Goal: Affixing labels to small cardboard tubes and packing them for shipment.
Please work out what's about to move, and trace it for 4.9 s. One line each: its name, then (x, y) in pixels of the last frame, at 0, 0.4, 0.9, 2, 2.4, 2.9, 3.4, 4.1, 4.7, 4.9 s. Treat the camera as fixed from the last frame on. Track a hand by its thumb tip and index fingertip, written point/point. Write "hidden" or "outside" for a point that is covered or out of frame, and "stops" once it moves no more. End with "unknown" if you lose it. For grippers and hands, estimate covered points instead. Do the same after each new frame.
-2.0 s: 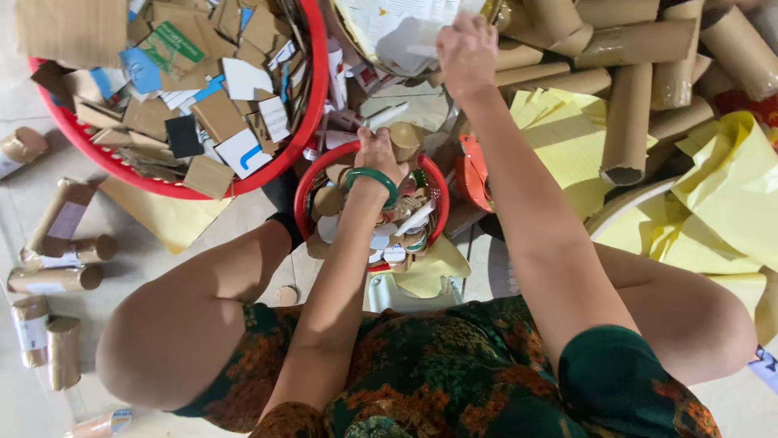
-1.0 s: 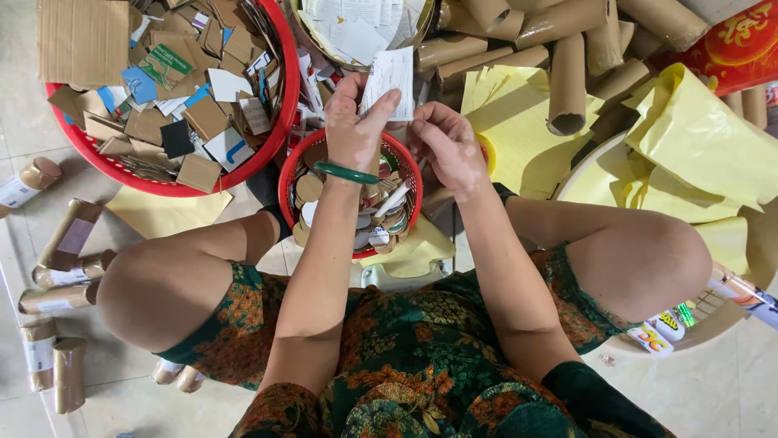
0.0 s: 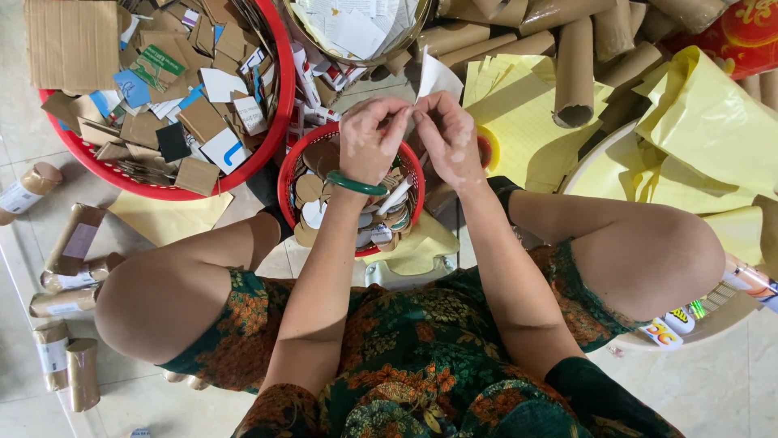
taped brown cardboard tube: (365, 141) (365, 141) (365, 141) (372, 128) (388, 129) (385, 131) (392, 138) (410, 143) (455, 126) (434, 75)
white barcode shipping label: (438, 80) (437, 80) (398, 97) (416, 125) (409, 132) (409, 136) (404, 141) (407, 145) (450, 127) (426, 84)
white label backing paper: hidden hidden (375, 93) (390, 195) (390, 195) hidden hidden hidden hidden hidden
left hand: (403, 108)/(402, 105) (409, 114)/(408, 110) (350, 101)/(352, 96) (375, 128)/(363, 113) (362, 118)/(378, 110) (383, 120)/(381, 105) (369, 114)/(403, 118) (416, 149)/(422, 140) (434, 156)/(427, 143) (427, 130)/(431, 123)
right hand: (418, 115)/(418, 113) (420, 114)/(422, 115) (438, 110)/(442, 107) (429, 126)/(432, 119) (423, 131)/(424, 122) (420, 133)/(422, 124) (411, 138)/(415, 110) (423, 110)/(424, 84) (489, 88)/(499, 71) (459, 108)/(467, 98)

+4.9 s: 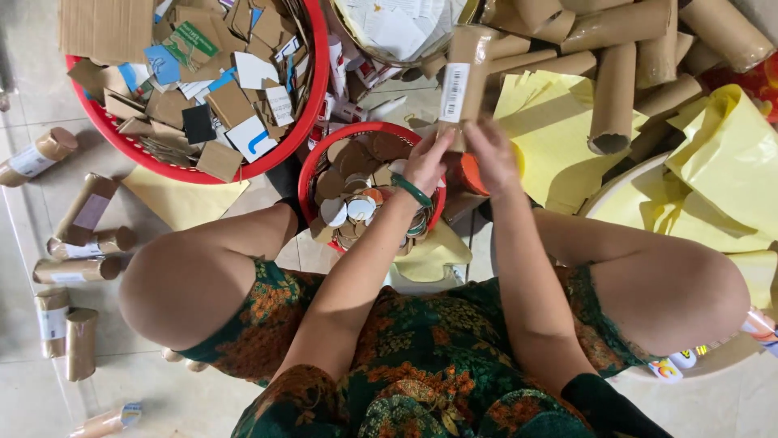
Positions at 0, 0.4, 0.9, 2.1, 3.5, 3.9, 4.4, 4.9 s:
taped brown cardboard tube: (463, 85) (454, 91) (372, 46) hidden hidden hidden hidden hidden
white barcode shipping label: (455, 92) (448, 85) (347, 35) hidden hidden hidden hidden hidden
gold bowl of paper labels: (401, 22) (401, 22) (401, 22) outside outside stops
red and white product tubes: hidden hidden hidden (366, 61) (416, 103) (412, 98) (403, 72) (385, 94)
small white printed paper slip: hidden hidden hidden hidden hidden (425, 57) (414, 89) (428, 32)
left hand: (450, 137)/(453, 131) (432, 136)/(428, 121) (413, 132)/(418, 128) (395, 84)/(388, 72) (413, 116)/(416, 104) (415, 97)/(413, 80) (425, 112)/(401, 84) (408, 111)/(392, 100)
right hand: (484, 120)/(491, 111) (469, 113)/(463, 103) (444, 96)/(439, 41) (478, 33)/(487, 44) (451, 58)/(459, 53) (423, 68)/(430, 42) (426, 83)/(436, 79) (434, 15)/(439, 14)

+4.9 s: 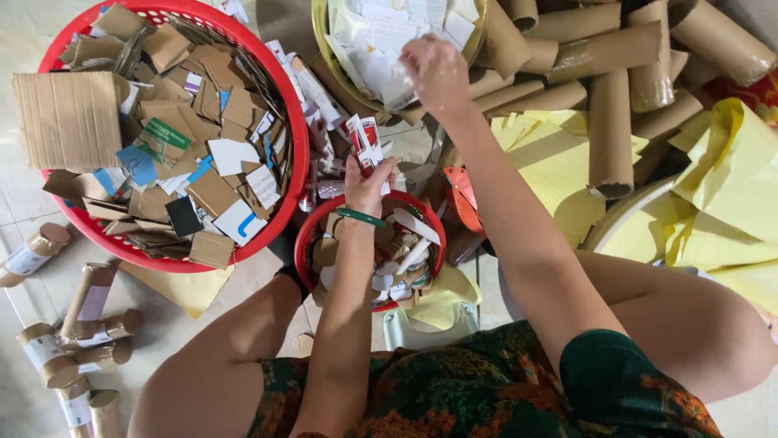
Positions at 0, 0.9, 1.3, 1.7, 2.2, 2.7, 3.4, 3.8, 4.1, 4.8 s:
red and white product tubes: (366, 146) (395, 162) (403, 173) (408, 168) (412, 159) (434, 149) (478, 127) hidden hidden hidden
yellow wrapping paper sheet: (553, 164) (553, 164) (553, 164) (553, 164) (482, 137) (448, 131) (437, 140) (438, 162) (420, 155) (382, 166)
left hand: (391, 161)/(374, 151) (393, 165)/(400, 155) (413, 175)/(415, 162) (413, 170)/(419, 164) (412, 162)/(421, 148) (425, 173)/(422, 140) (452, 186)/(457, 163) (399, 193)/(429, 149) (398, 160)/(409, 137) (402, 161)/(392, 146)
right hand: (402, 66)/(407, 64) (399, 135)/(390, 119) (452, 129)/(461, 113) (505, 141)/(516, 122) (538, 121)/(539, 121) (485, 200)/(481, 212) (468, 171)/(471, 126) (441, 173)/(456, 129) (436, 166)/(431, 135) (419, 191)/(423, 177)

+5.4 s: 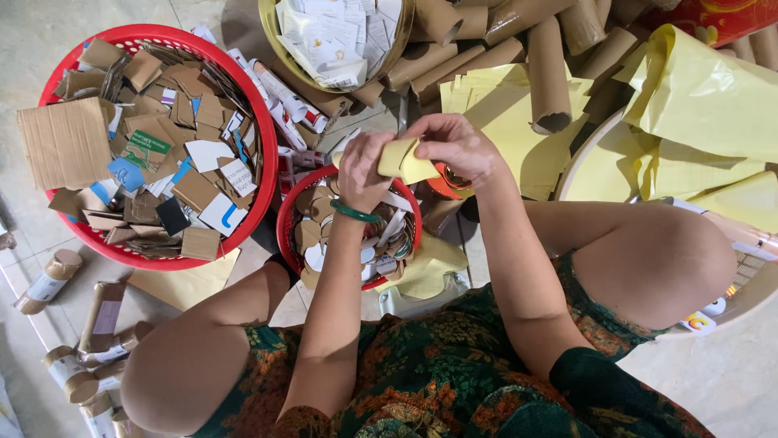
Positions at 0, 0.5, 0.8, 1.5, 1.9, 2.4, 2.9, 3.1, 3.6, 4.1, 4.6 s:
yellow wrapping paper sheet: (399, 161) (389, 164) (401, 156) (388, 145) (337, 126) (351, 137) (317, 171) (317, 160) (318, 140) (320, 140) (337, 150)
brown cardboard tube: hidden hidden hidden outside outside (378, 135) (388, 157) (395, 154) hidden hidden hidden
left hand: (402, 153)/(390, 138) (391, 178)/(384, 151) (400, 173)/(387, 148) (407, 155)/(397, 131) (361, 131)/(350, 122) (357, 153)/(333, 119) (359, 147)/(349, 134) (366, 157)/(354, 130) (376, 163)/(367, 151) (370, 160)/(365, 153) (347, 157)/(354, 153)
right hand: (416, 148)/(409, 139) (409, 157)/(403, 144) (415, 136)/(405, 134) outside (489, 15)/outside (386, 146)/(384, 143) (395, 151)/(399, 144) (394, 152)/(399, 142) (397, 163)/(387, 153) (394, 160)/(397, 158) (405, 145)/(404, 127)

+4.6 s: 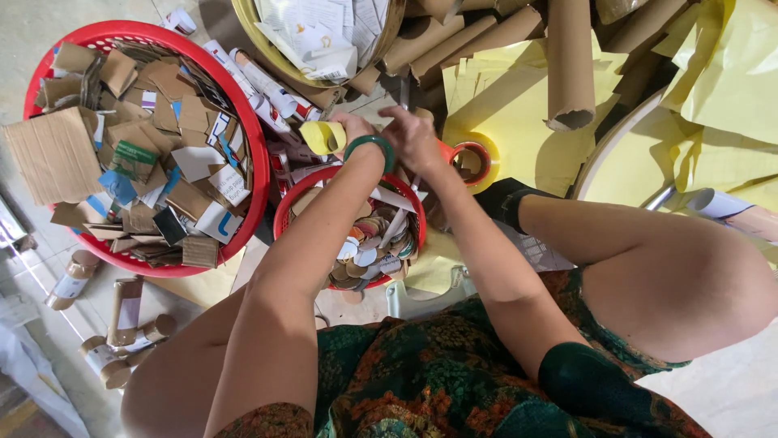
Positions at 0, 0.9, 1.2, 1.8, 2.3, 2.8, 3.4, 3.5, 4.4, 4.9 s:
yellow wrapping paper sheet: (323, 137) (369, 129) (370, 125) (366, 118) (365, 107) (363, 113) (363, 113) (363, 113) hidden hidden
brown cardboard tube: hidden (369, 130) (369, 127) (359, 119) (350, 109) (340, 123) stops
round cardboard end cap: hidden hidden hidden hidden hidden (347, 162) (336, 152) (335, 147) (358, 122) (359, 121)
orange tape dispenser: (466, 161) (466, 161) (466, 161) (466, 161) (466, 161) (430, 134) (448, 136) (448, 136) (440, 144) (407, 118)
left hand: (336, 144)/(344, 139) (350, 125)/(350, 120) (369, 124)/(364, 117) (361, 122)/(366, 109) (359, 110)/(354, 97) (363, 172)/(342, 150) (350, 164)/(326, 148) (349, 158)/(327, 144) (367, 140)/(347, 110) (368, 138)/(351, 108)
right hand: (388, 129)/(386, 110) (374, 125)/(369, 98) (379, 123)/(375, 114) (371, 119)/(378, 116) (373, 108)/(387, 100) (425, 154)/(439, 130) (409, 190)/(406, 182) (408, 185)/(408, 180) (438, 178)/(444, 123) (417, 148)/(430, 103)

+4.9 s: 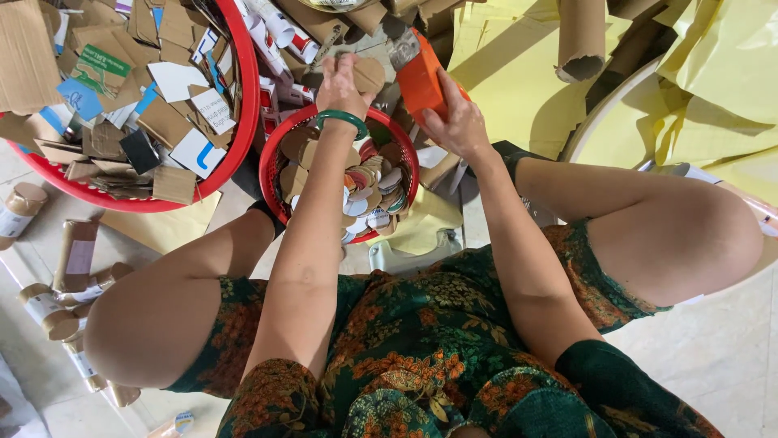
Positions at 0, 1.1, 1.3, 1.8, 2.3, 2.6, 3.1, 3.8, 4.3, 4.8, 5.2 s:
brown cardboard tube: (367, 79) (367, 79) (367, 79) (367, 79) (367, 79) (367, 79) (367, 79) (367, 79) (371, 70) (376, 61) (300, 96)
round cardboard end cap: (367, 75) (366, 76) (366, 76) (366, 76) (366, 76) (366, 76) (366, 76) (366, 76) (343, 67) (317, 56) (293, 46)
orange tape dispenser: (422, 79) (443, 112) (418, 112) (417, 104) (436, 91) (420, 85) (412, 80) (433, 101) (436, 92) (451, 112) (452, 127)
left hand: (370, 96)/(355, 59) (333, 63)/(330, 66) (339, 69)/(337, 70) (378, 96)/(361, 57) (374, 55)/(370, 43) (356, 49)/(363, 47) (354, 36)/(368, 38) (351, 53)/(351, 55) (400, 73)/(393, 50) (385, 46)/(376, 32) (330, 30)/(307, 17)
right hand: (426, 114)/(446, 66) (437, 128)/(446, 91) (418, 125)/(428, 92) (411, 132)/(420, 91) (447, 111)/(451, 71) (434, 110)/(432, 65) (431, 103)/(426, 59) (429, 115)/(443, 78) (419, 123)/(435, 78) (432, 143)/(449, 95) (351, 121)/(369, 66)

